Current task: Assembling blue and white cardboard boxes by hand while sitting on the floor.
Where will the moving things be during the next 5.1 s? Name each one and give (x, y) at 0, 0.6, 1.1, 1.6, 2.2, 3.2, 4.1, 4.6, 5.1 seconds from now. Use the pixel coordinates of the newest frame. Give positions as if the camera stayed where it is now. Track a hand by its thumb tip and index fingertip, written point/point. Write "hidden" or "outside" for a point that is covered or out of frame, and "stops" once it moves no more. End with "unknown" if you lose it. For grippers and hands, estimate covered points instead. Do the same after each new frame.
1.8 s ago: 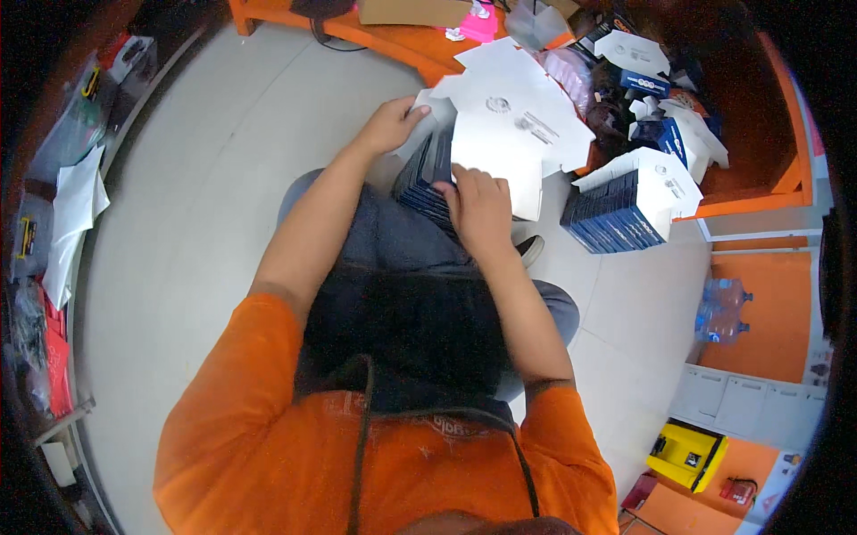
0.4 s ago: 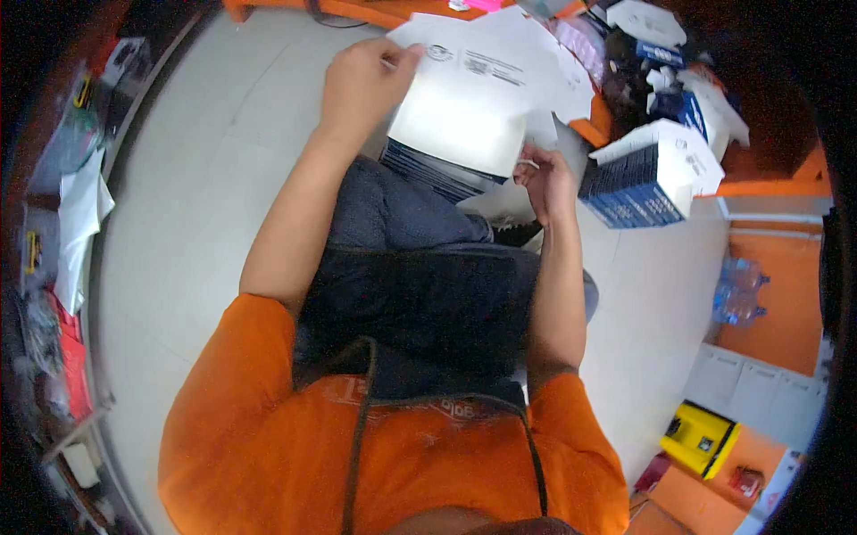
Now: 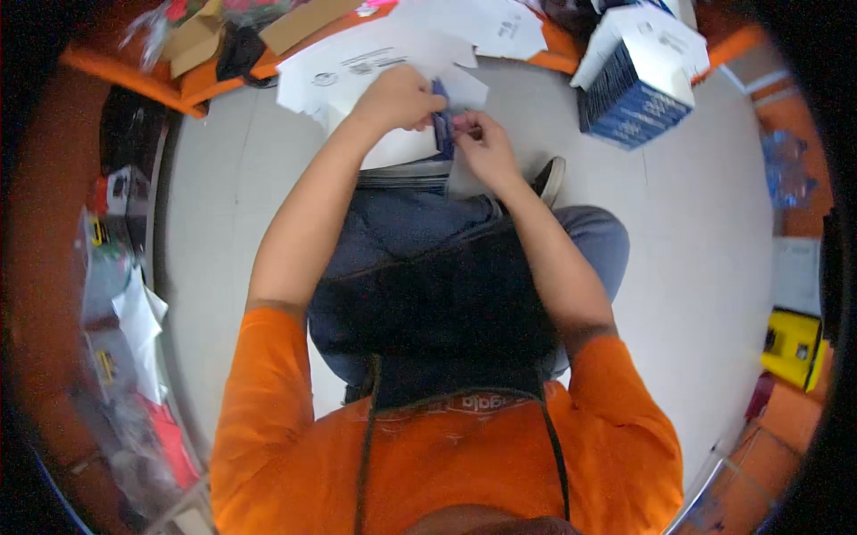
blue and white cardboard box: (388, 107) (369, 105) (370, 100) (374, 98) (374, 121) (448, 111) hidden hidden hidden
blue and white cardboard box: hidden hidden hidden hidden hidden hidden (484, 58) (471, 68) (452, 78)
left hand: (446, 100)/(424, 114) (419, 99)/(393, 107) (409, 102)/(394, 109) (423, 99)/(395, 106) (320, 128)/(313, 141) (383, 137)/(367, 128) (420, 66)/(406, 61) (393, 83)/(399, 102) (439, 75)/(412, 89)
right hand: (460, 134)/(453, 119) (419, 147)/(421, 119) (421, 137)/(425, 107) (436, 126)/(444, 106) (628, 1)/outside unknown

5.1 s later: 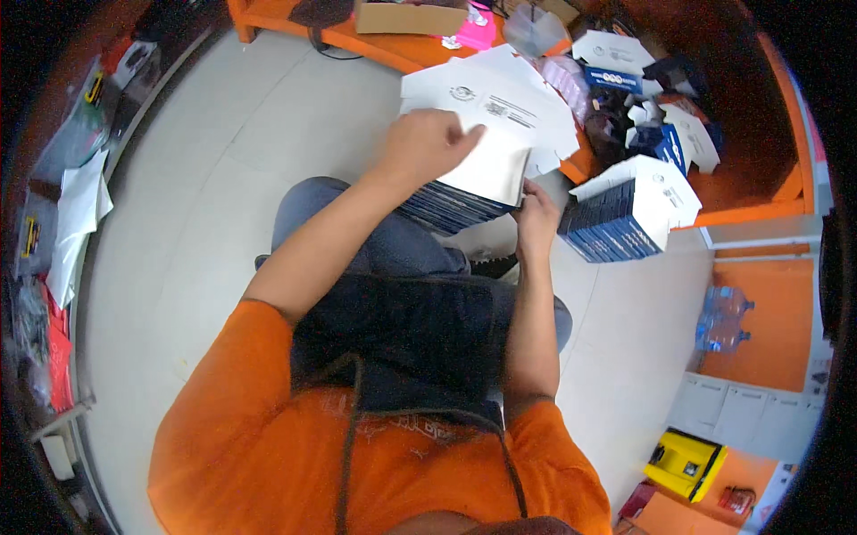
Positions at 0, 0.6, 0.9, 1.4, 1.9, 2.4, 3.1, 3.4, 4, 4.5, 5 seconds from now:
blue and white cardboard box: (485, 140) (465, 142) (471, 141) (457, 130) (465, 144) (471, 148) (446, 153) (446, 156) (465, 164) (468, 158) hidden
blue and white cardboard box: (680, 139) (680, 139) (680, 139) (680, 139) (680, 139) (680, 139) (680, 139) (681, 139) (711, 128) (668, 115) (503, 143)
left hand: (485, 138)/(453, 135) (503, 157)/(483, 156) (498, 152)/(478, 149) (492, 154)/(477, 138) (493, 190)/(461, 181) (489, 175)/(456, 173) (396, 118)/(380, 126) (394, 136)/(378, 134) (414, 138)/(401, 135) (382, 147)/(376, 139) (457, 139)/(443, 135)
right hand: (525, 190)/(519, 178) (493, 195)/(497, 184) (495, 188)/(502, 177) (481, 185)/(488, 185) (471, 193)/(482, 198) (482, 188)/(486, 207) (540, 159)/(544, 170) (673, 137)/(675, 134) (719, 116)/(721, 116) (631, 166)/(630, 151) (486, 195)/(500, 173)

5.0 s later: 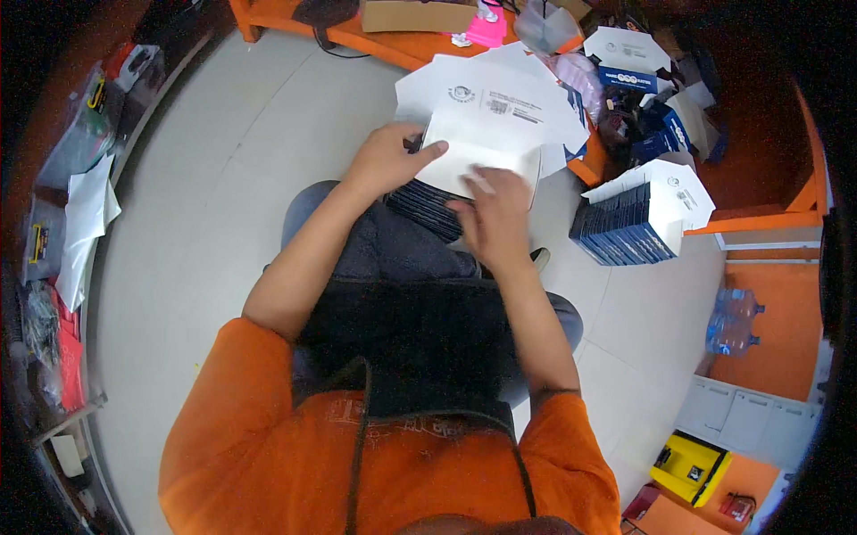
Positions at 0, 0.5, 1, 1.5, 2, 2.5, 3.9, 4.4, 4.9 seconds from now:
blue and white cardboard box: (485, 140) (478, 142) (445, 149) (430, 124) (421, 121) (418, 122) (397, 115) (414, 115) (413, 118)
left hand: (435, 137)/(424, 133) (434, 130)/(426, 120) (436, 123)/(409, 90) (458, 153)/(441, 145) (440, 148)/(435, 125) (436, 149)/(436, 125) (340, 91)/(335, 76) (444, 146)/(430, 130) (440, 141)/(438, 129)
right hand: (463, 197)/(476, 174) (530, 170)/(537, 165) (491, 189)/(501, 176) (440, 194)/(467, 172) (428, 189)/(445, 173) (435, 186)/(451, 169) (430, 182)/(440, 165) (429, 184)/(443, 169) (430, 183)/(447, 168)

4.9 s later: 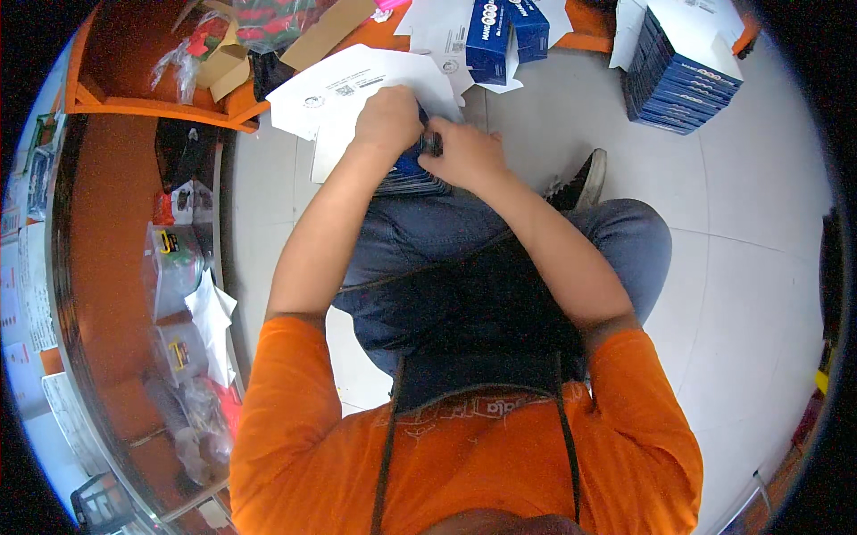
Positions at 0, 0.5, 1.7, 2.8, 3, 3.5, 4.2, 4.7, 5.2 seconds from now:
blue and white cardboard box: (362, 120) (367, 118) (370, 123) (365, 122) (317, 145) (317, 145) (317, 145) (317, 145) hidden
blue and white cardboard box: (487, 43) (487, 43) (487, 43) outside (334, 47) (356, 121) (381, 102) (360, 104) (366, 99)
left hand: (410, 116)/(403, 107) (424, 111)/(414, 113) (327, 155)/(326, 158) (318, 148)/(318, 148) (332, 167)/(313, 140) (283, 152)/(297, 122) (351, 195)/(324, 172) (318, 156)/(307, 141) (310, 151)/(337, 141)
right hand: (425, 157)/(435, 133) (425, 155)/(440, 121) (430, 133)/(441, 130) outside (394, 119)/(405, 102) (440, 72)/(456, 39) (483, 61)/(493, 46) (462, 77)/(474, 57) (435, 53)/(445, 46)

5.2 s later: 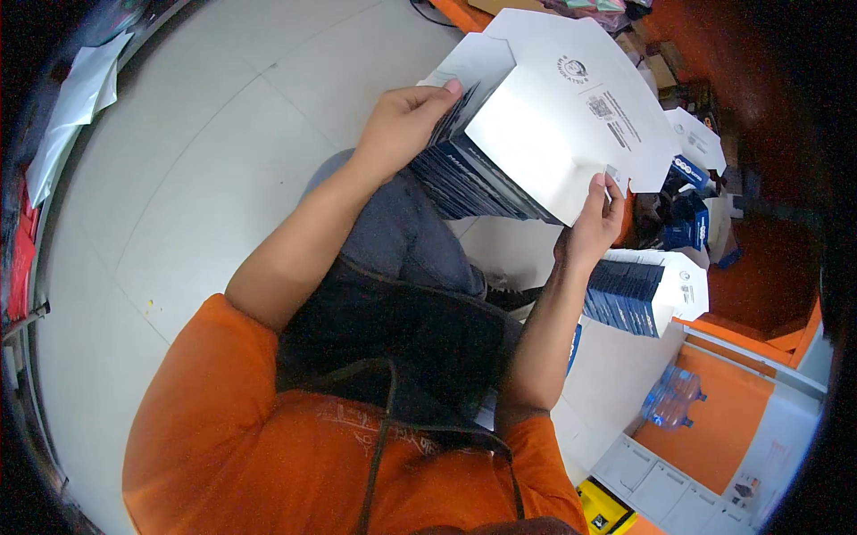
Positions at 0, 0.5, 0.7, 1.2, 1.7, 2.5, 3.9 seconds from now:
blue and white cardboard box: (549, 134) (538, 131) (540, 132) (519, 117) (501, 104) (509, 113) (513, 146)
left hand: (457, 83)/(462, 99) (464, 97)/(458, 110) (468, 98)/(462, 100) (584, 179)/(542, 158) (547, 149)/(526, 135) (513, 190)/(509, 164) (476, 126)/(457, 128)
right hand: (602, 177)/(600, 173) (592, 163)/(580, 168) (588, 175)/(581, 172) (540, 197)/(564, 170) (526, 188)/(537, 174) (521, 189)/(533, 169) (551, 367)/(557, 374)

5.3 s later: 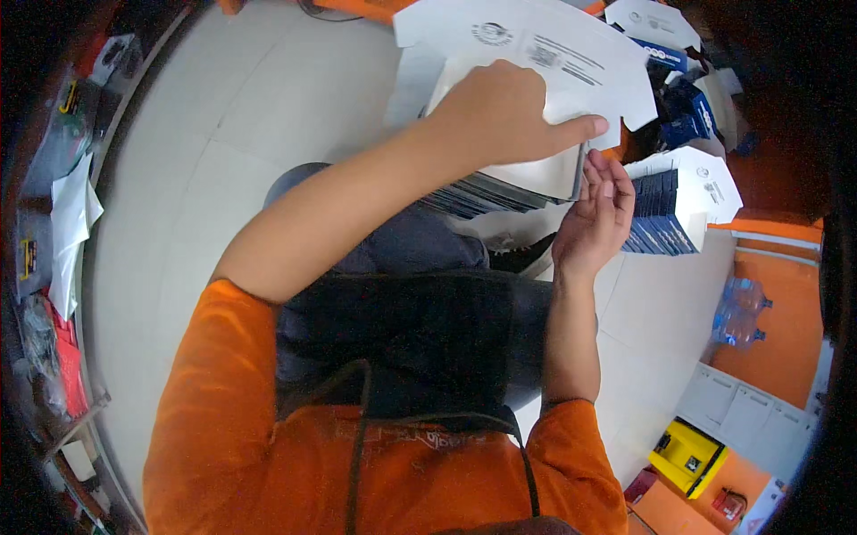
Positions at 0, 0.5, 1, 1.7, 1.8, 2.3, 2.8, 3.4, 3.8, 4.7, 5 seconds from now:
blue and white cardboard box: (522, 107) (523, 95) (525, 108) (519, 118) (517, 121) (504, 116) (519, 127) (507, 120) (502, 118) (495, 117) (489, 114)
left hand: (584, 128)/(532, 109) (568, 109)/(531, 114) (547, 129)/(521, 110) (535, 131)/(500, 125) (531, 134)/(500, 125) (527, 126)/(496, 110) (495, 201)/(521, 160) (492, 194)/(504, 173) (488, 195)/(504, 175) (389, 95)/(362, 99) (386, 102)/(359, 95)
right hand: (611, 180)/(614, 159) (532, 159)/(547, 141) (518, 174)/(527, 140) (515, 155)/(533, 153) (514, 154)/(530, 149) (505, 157)/(522, 148) (501, 158)/(508, 153) (487, 175)/(493, 159) (493, 174)/(492, 157) (504, 154)/(511, 150) (507, 139)/(510, 151)

